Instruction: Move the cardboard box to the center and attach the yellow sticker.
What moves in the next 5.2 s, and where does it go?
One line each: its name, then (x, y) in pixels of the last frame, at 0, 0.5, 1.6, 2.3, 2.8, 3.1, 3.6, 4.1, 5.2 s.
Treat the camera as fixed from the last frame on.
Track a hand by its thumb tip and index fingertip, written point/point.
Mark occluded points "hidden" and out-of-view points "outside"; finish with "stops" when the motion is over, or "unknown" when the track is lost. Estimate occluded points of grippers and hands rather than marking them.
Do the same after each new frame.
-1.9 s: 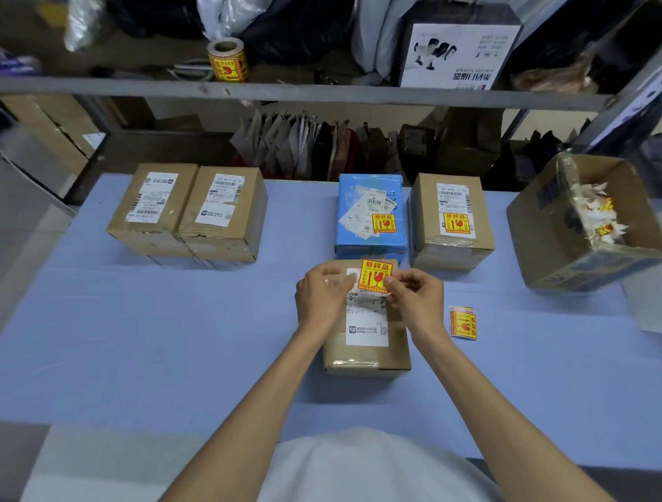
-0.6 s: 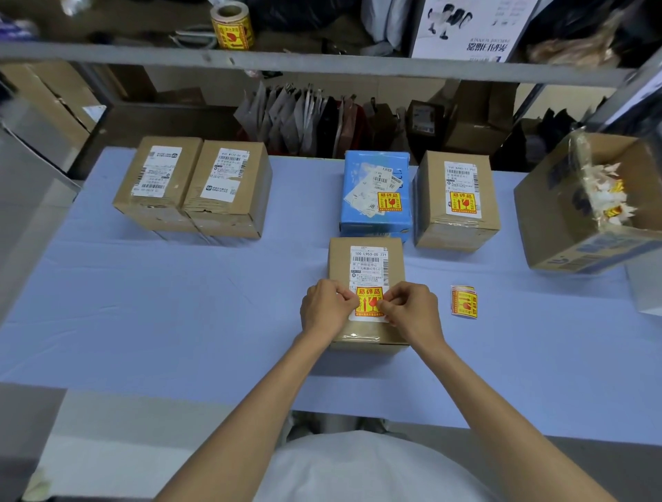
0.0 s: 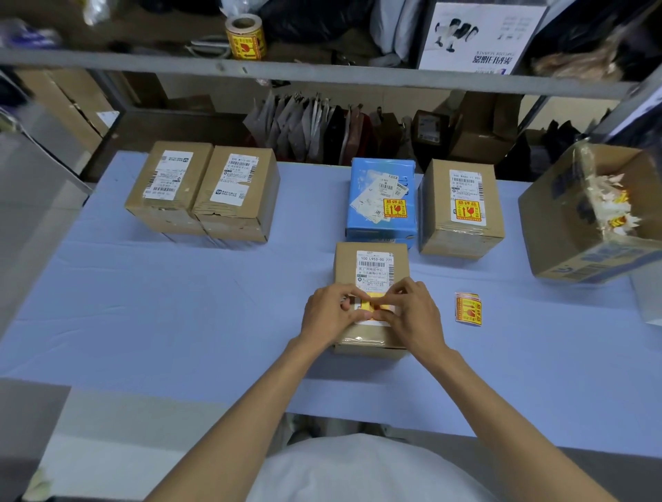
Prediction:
white sticker backing paper: hidden hidden (384, 238) (410, 231) (409, 215) (412, 221) (413, 218) (411, 215) (494, 227)
left hand: (375, 310)/(369, 297) (365, 307)/(365, 292) (397, 242)/(385, 232) (409, 219)/(404, 219) (410, 215)/(405, 208) (414, 217)/(412, 214) (411, 214)/(412, 211) (409, 209)/(410, 205) (497, 227)/(493, 218)
right hand: (372, 310)/(372, 298) (375, 311)/(377, 297) (387, 249)/(387, 241) (413, 223)/(414, 216) (413, 215)/(412, 211) (415, 217)/(412, 215) (415, 223)/(410, 213) (414, 214)/(411, 209) (499, 229)/(499, 229)

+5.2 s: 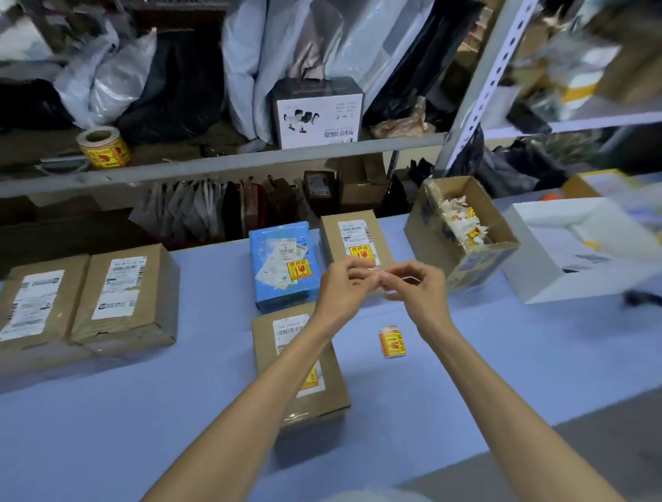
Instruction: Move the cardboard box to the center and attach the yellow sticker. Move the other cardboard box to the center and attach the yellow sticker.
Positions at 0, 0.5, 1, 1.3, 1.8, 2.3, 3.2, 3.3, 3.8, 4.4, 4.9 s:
brown cardboard box with shipping label: (300, 364) (300, 364) (300, 364) (300, 364) (302, 363) (263, 381) (208, 283) (210, 274) (217, 274) (212, 276) (212, 276)
brown cardboard box with torn shipping label: (126, 298) (126, 298) (126, 298) (126, 298) (126, 298) (126, 298) (126, 298) (126, 298) (126, 298) (140, 297) (149, 294)
left hand: (380, 273)/(375, 265) (464, 229)/(463, 229) (457, 212)/(456, 210) (393, 246)/(397, 241) (288, 350)/(259, 339) (246, 390)/(219, 368) (188, 297)/(172, 272) (190, 288)/(176, 263) (198, 285)/(186, 265) (137, 282)/(128, 270) (119, 291)/(79, 296)
right hand: (381, 274)/(381, 274) (490, 237)/(491, 230) (488, 204)/(483, 210) (411, 236)/(408, 240) (325, 353)/(329, 330) (272, 394)/(276, 357) (217, 294)/(228, 271) (219, 285)/(229, 263) (223, 281)/(238, 251) (219, 269)/(219, 250) (141, 293)/(156, 279)

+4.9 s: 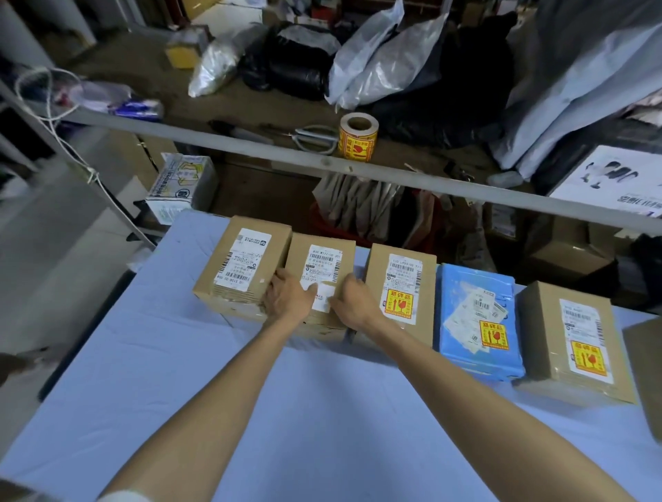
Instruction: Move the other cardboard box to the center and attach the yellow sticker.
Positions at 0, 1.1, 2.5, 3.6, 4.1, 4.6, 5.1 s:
brown cardboard box with torn shipping label: (318, 282) (379, 409) (476, 449) (479, 453) (488, 464) (496, 474) (496, 474)
yellow fragile sticker: (581, 477) (581, 477) (581, 477) (543, 477) (563, 454) (511, 426) (498, 417)
left hand: (313, 282)/(278, 270) (374, 429)/(349, 382) (474, 461)/(438, 399) (468, 462)/(441, 409) (473, 458)/(462, 398) (517, 425)/(517, 423) (497, 420)/(495, 417)
right hand: (337, 297)/(348, 284) (413, 454)/(425, 403) (518, 485)/(521, 442) outside/(561, 490) (565, 474)/(572, 475) (529, 440)/(532, 444) (525, 425)/(525, 428)

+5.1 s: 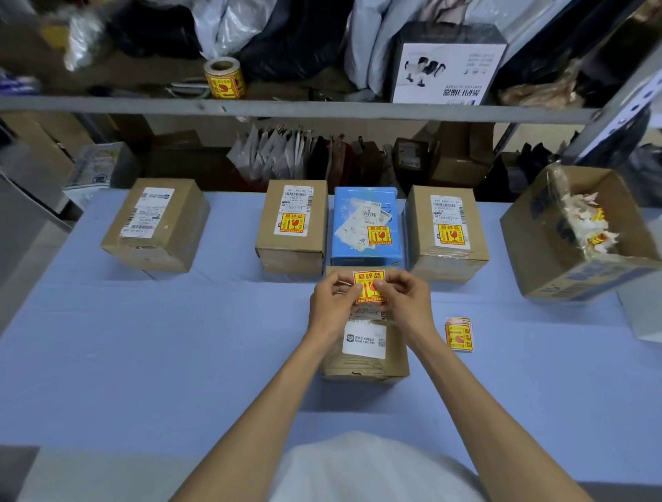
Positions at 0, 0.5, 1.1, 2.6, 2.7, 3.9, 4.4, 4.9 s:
yellow fragile sticker: (369, 287) (375, 285) (380, 286) (371, 297) (372, 297) (367, 280) (380, 274) (372, 275)
white sticker backing paper: hidden hidden hidden (370, 302) (372, 302) (354, 278) (342, 277) (353, 281)
left hand: (358, 282)/(357, 280) (360, 286)/(359, 287) (361, 292)/(363, 294) (370, 286)/(373, 288) (371, 286)/(373, 287) (350, 271)/(353, 278) (337, 270)/(350, 272) (344, 272)/(355, 275)
right hand: (377, 279)/(376, 280) (378, 284)/(382, 275) (382, 283)/(386, 276) (367, 286)/(365, 284) (369, 287)/(367, 285) (381, 272)/(376, 276) (394, 267)/(389, 271) (387, 267)/(383, 272)

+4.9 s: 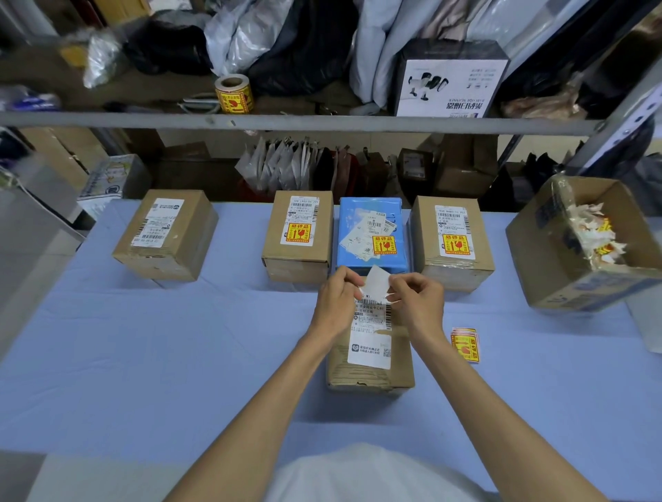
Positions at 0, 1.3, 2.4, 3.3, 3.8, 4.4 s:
yellow fragile sticker: (376, 285) (383, 283) (372, 348) stops
white sticker backing paper: (358, 291) (332, 287) hidden hidden hidden (353, 301)
left hand: (349, 282)/(360, 285) (347, 271)/(349, 265) (356, 345)/(356, 345) (362, 340)/(355, 334) (342, 337)/(355, 322) (356, 284)/(366, 292)
right hand: (392, 277)/(388, 282) (395, 282)/(394, 285) (375, 350)/(400, 323) (368, 359)/(397, 331) (393, 340)/(390, 324) (355, 294)/(355, 293)

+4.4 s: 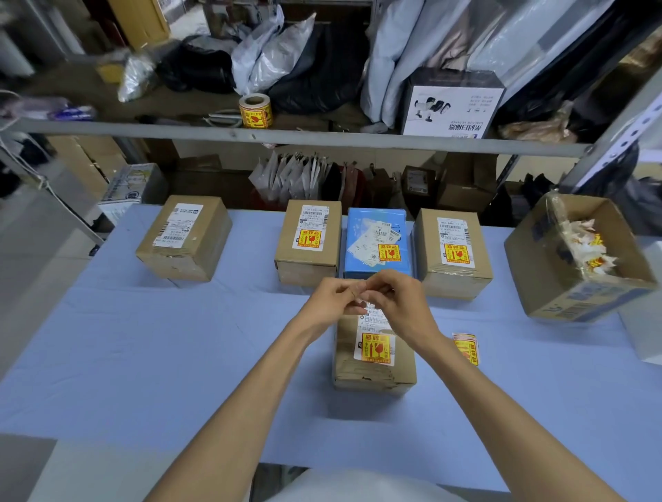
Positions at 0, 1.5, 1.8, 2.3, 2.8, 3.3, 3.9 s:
white sticker backing paper: (361, 298) (389, 263) (408, 269) (482, 261) hidden hidden hidden
left hand: (364, 282)/(373, 291) (390, 263)/(393, 257) (394, 271)/(409, 269) (475, 260)/(483, 256) (591, 234)/(592, 232) (555, 222)/(553, 222) (383, 283)/(388, 274)
right hand: (364, 292)/(363, 290) (392, 255)/(393, 253) (409, 265)/(415, 262) (511, 266)/(514, 261) (630, 252)/(635, 244) (598, 241)/(598, 231) (418, 275)/(417, 263)

